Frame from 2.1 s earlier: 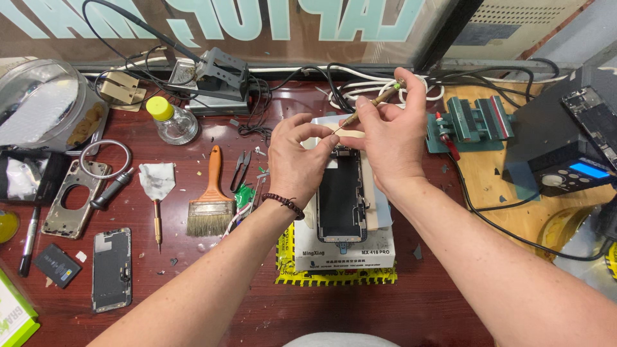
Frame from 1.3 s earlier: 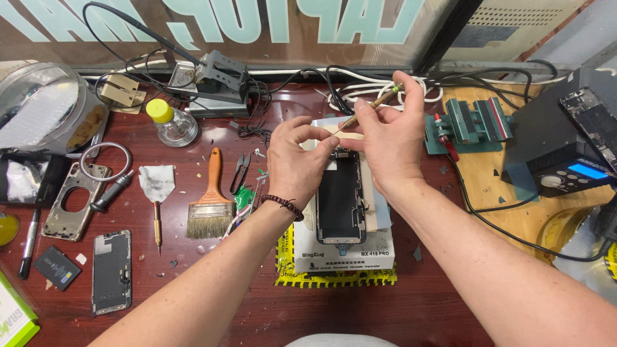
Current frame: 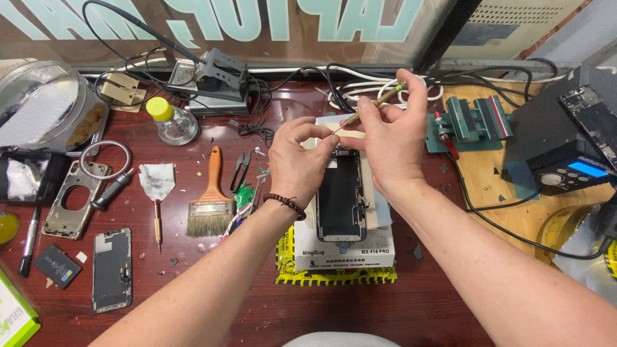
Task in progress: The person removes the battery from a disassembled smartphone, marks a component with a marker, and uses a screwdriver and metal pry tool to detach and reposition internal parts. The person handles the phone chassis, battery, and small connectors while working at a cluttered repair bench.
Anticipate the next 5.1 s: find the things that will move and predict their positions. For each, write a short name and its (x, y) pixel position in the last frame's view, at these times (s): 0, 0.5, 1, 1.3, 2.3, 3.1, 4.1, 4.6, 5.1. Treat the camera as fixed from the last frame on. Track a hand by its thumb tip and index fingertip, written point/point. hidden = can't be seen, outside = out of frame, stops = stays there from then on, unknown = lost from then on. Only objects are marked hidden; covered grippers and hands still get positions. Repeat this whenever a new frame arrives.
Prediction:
brass precision screwdriver with green cap: (370, 106) (369, 106) (370, 107) (371, 107) (369, 108) (357, 115) (355, 116) (347, 120) (346, 124)
left hand: (334, 138)/(327, 135) (334, 138)/(327, 135) (334, 139)/(327, 135) (334, 139)/(326, 137) (325, 146)/(303, 127) (337, 152)/(291, 124) stops
right hand: (363, 101)/(394, 73) (362, 101)/(393, 73) (362, 102)/(393, 73) (362, 102)/(394, 72) (358, 111)/(391, 62) (349, 124)/(369, 78) (346, 125)/(367, 78) (342, 126)/(351, 82) (350, 116)/(352, 87)

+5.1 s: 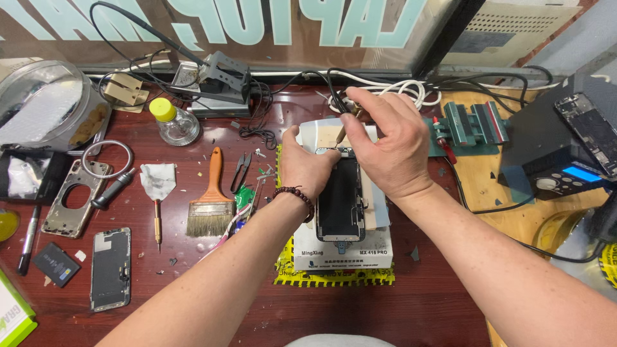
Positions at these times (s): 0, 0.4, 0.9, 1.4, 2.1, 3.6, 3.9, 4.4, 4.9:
brass precision screwdriver with green cap: (345, 126) (341, 128) (343, 128) (342, 128) (358, 103) (369, 106) stops
left hand: (337, 154)/(294, 127) (334, 155)/(289, 127) (335, 155)/(291, 127) (335, 154)/(292, 126) (330, 154)/(290, 134) (335, 142)/(327, 140) stops
right hand: (349, 119)/(351, 91) (348, 116)/(350, 94) (345, 120)/(351, 95) (343, 125)/(343, 94) (352, 104)/(379, 68) (366, 103)/(395, 66) stops

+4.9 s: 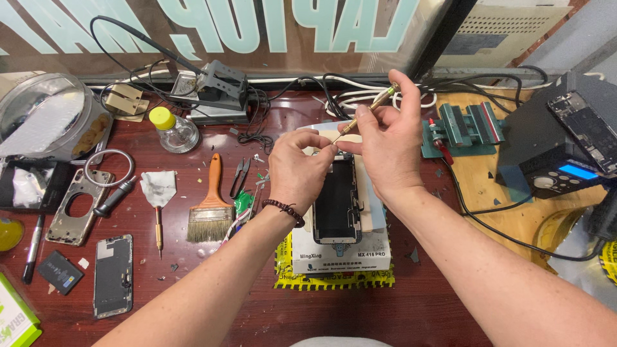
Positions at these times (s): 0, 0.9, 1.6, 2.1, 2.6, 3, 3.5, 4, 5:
brass precision screwdriver with green cap: (365, 113) (382, 129) (378, 131) (378, 130) (380, 133) (381, 136) (379, 138) (379, 138) (359, 143)
left hand: (333, 147)/(326, 148) (338, 156)/(302, 123) (341, 158)/(303, 120) (342, 158)/(302, 121) (342, 158)/(308, 122) (340, 160)/(305, 121) (340, 161)/(302, 121) (339, 160)/(302, 122) (347, 156)/(309, 126)
right hand: (360, 110)/(388, 73) (377, 132)/(405, 91) (373, 132)/(402, 94) (374, 132)/(404, 95) (376, 138)/(407, 99) (374, 139)/(406, 102) (371, 141)/(403, 104) (372, 142)/(403, 105) (361, 146)/(363, 114)

